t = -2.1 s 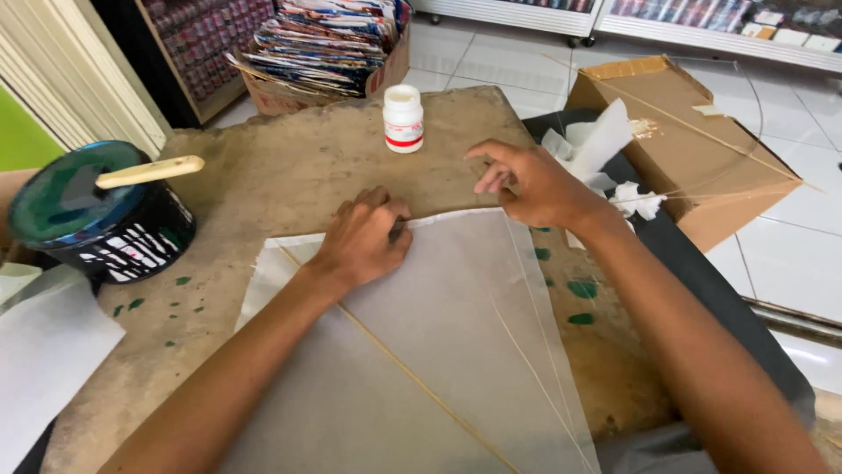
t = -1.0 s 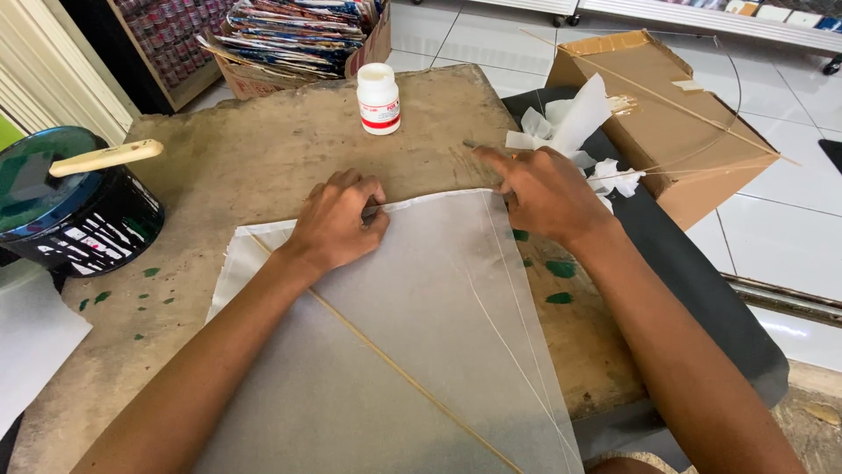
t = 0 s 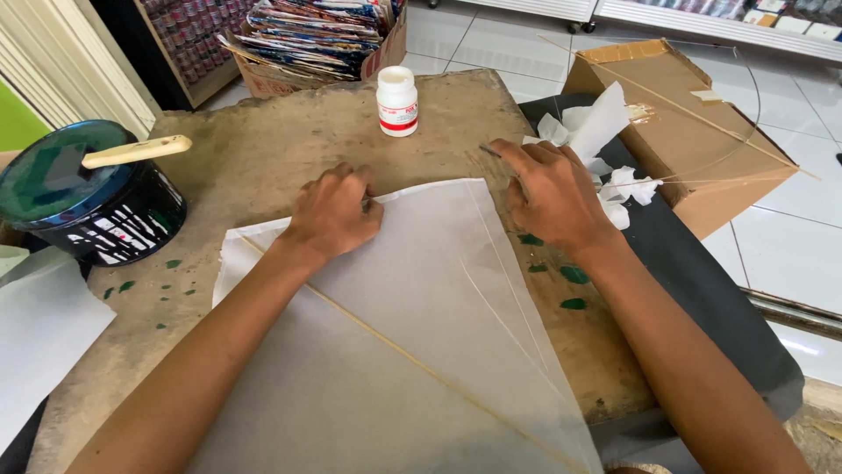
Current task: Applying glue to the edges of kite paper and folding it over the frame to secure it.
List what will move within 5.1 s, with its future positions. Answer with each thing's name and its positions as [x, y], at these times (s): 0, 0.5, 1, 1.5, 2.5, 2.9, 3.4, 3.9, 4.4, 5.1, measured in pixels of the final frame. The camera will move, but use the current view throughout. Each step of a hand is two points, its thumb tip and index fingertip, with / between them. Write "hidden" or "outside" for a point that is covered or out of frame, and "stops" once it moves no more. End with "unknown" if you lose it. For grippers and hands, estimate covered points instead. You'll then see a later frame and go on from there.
white paper kite with bamboo frame: [382, 340] [365, 342] [359, 337] [371, 328] [356, 336] [356, 336] [356, 336] [356, 336] [363, 339] [361, 342]
left hand: [369, 205]/[368, 200] [324, 213]/[314, 207] [332, 202]/[318, 188] [351, 186]/[351, 184] [412, 127]/[396, 89] [402, 125]/[391, 87] [406, 124]/[391, 85] [401, 133]/[398, 105] [408, 175]/[412, 169] [404, 180]/[414, 169]
right hand: [519, 183]/[493, 148] [499, 187]/[482, 162] [476, 199]/[458, 175] [477, 192]/[461, 166] [401, 119]/[399, 86] [399, 120]/[397, 101] [406, 115]/[398, 74] [435, 181]/[441, 152] [433, 186]/[428, 154] [431, 189]/[427, 161]

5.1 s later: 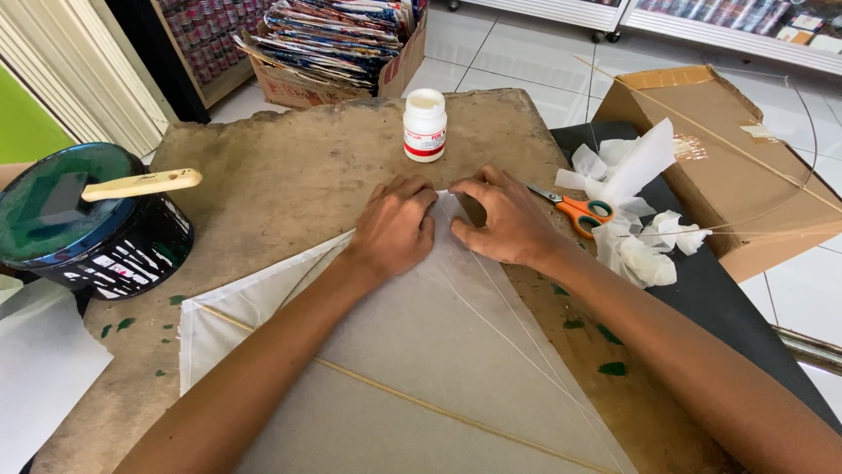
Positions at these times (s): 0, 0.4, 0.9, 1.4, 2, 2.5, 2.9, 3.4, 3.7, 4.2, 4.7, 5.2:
right hand: [455, 226]/[452, 194] [453, 224]/[451, 192] [454, 226]/[451, 200] [473, 232]/[460, 211] [500, 267]/[478, 239] [521, 299]/[487, 263] [537, 316]/[498, 278] [554, 348]/[513, 303] [565, 356]/[524, 316] [517, 230]/[493, 181] [424, 139]/[424, 106] [414, 147]/[415, 121]

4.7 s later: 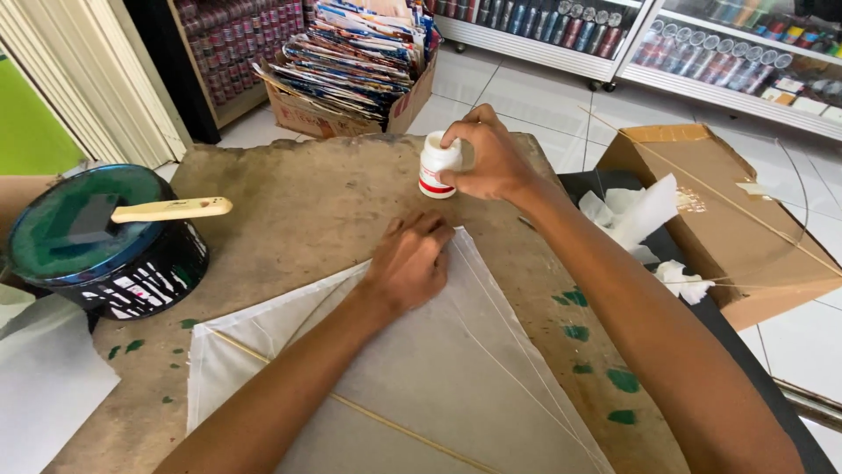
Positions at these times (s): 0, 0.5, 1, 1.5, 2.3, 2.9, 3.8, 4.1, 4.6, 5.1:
white paper kite with bamboo frame: [384, 408] [381, 408] [381, 410] [371, 415] [375, 413] [385, 430] [386, 430] [388, 430] [393, 432] [398, 432]
left hand: [438, 248]/[449, 242] [434, 250]/[446, 247] [436, 249]/[452, 238] [442, 252]/[453, 240] [452, 246]/[456, 245] [507, 374]/[511, 345] [504, 373]/[510, 349] [503, 372]/[510, 348] [504, 372]/[509, 347] [507, 371]/[520, 343]
right hand: [442, 178]/[444, 147] [431, 184]/[433, 159] [459, 178]/[449, 141] [541, 320]/[523, 284] [542, 384]/[535, 348] [540, 388]/[538, 352] [537, 388]/[534, 352] [548, 399]/[539, 361] [574, 437]/[559, 396] outside/[590, 440]

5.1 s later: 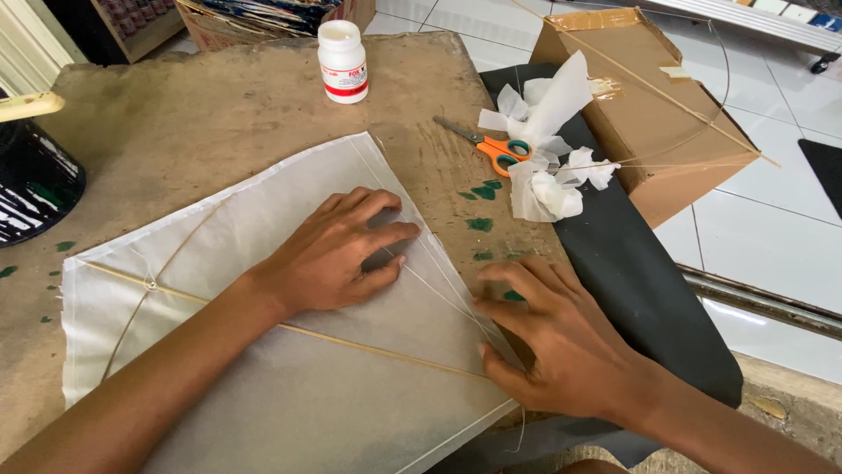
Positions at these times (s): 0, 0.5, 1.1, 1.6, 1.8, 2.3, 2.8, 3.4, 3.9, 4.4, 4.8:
left hand: [400, 261]/[416, 235] [399, 264]/[410, 241] [398, 263]/[410, 242] [397, 263]/[410, 240] [394, 253]/[408, 225] [346, 200]/[347, 175] [345, 202]/[344, 179] [346, 205]/[350, 173] [343, 203]/[347, 180] stops
right hand: [480, 347]/[473, 313] [451, 284]/[430, 241] [479, 311]/[441, 269] [508, 324]/[472, 286] [496, 262]/[476, 226] [402, 150]/[376, 134] [411, 161]/[379, 144] [363, 64]/[340, 33] [328, 74]/[337, 49] [337, 79]/[336, 31] [379, 103]/[370, 51]

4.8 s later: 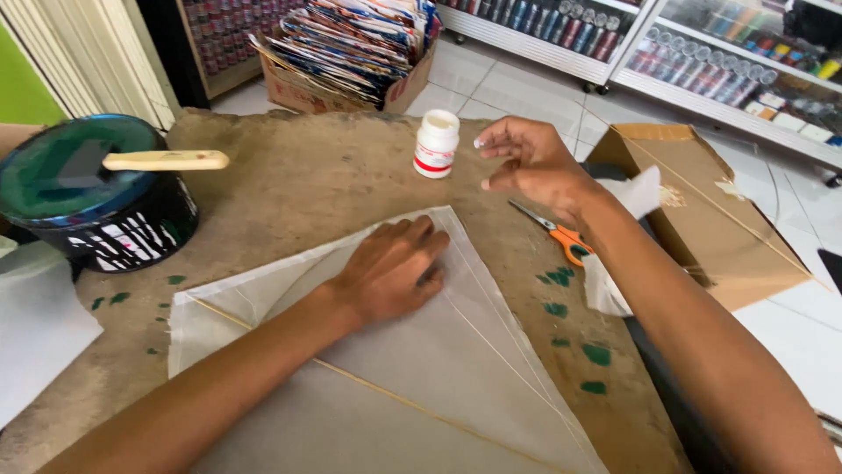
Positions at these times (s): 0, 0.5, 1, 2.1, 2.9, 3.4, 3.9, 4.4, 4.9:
left hand: [435, 276]/[438, 255] [528, 403]/[534, 388] [533, 433]/[538, 405] [530, 431]/[549, 403] stops
right hand: [480, 190]/[478, 145] [590, 371]/[570, 357] [608, 407]/[574, 398] [625, 432]/[582, 435] [622, 430]/[580, 397] [613, 447]/[558, 395] [622, 450]/[568, 411] outside outside

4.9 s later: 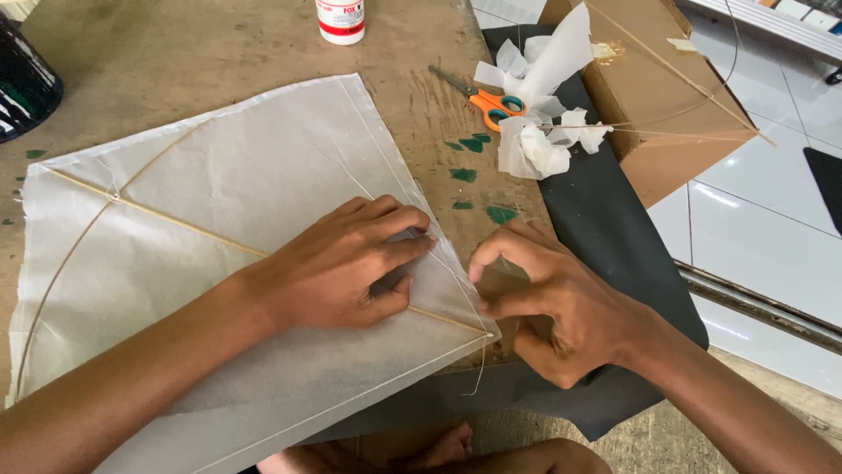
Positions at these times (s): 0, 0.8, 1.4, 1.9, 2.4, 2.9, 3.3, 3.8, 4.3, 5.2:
white paper kite with bamboo frame: [243, 250] [255, 256] [255, 256] [255, 256] [255, 256] [255, 256] [255, 256] [276, 254] [258, 240] [203, 222]
white glue jar with red label: [339, 16] [339, 16] outside outside outside outside stops
left hand: [407, 281]/[429, 248] [357, 189]/[369, 168] [337, 35]/outside [341, 21]/outside [342, 27]/outside [377, 151]/[380, 135] [319, 133]/[314, 114] [285, 85]/[277, 97] [220, 70]/[215, 85] [409, 236]/[420, 218]
right hand: [523, 318]/[496, 330] [497, 246]/[468, 235] [351, 14]/outside [330, 10]/outside outside [431, 178]/[414, 160] [457, 215]/[432, 187] [443, 207]/[420, 161] [443, 192]/[424, 142] [477, 211]/[445, 199]

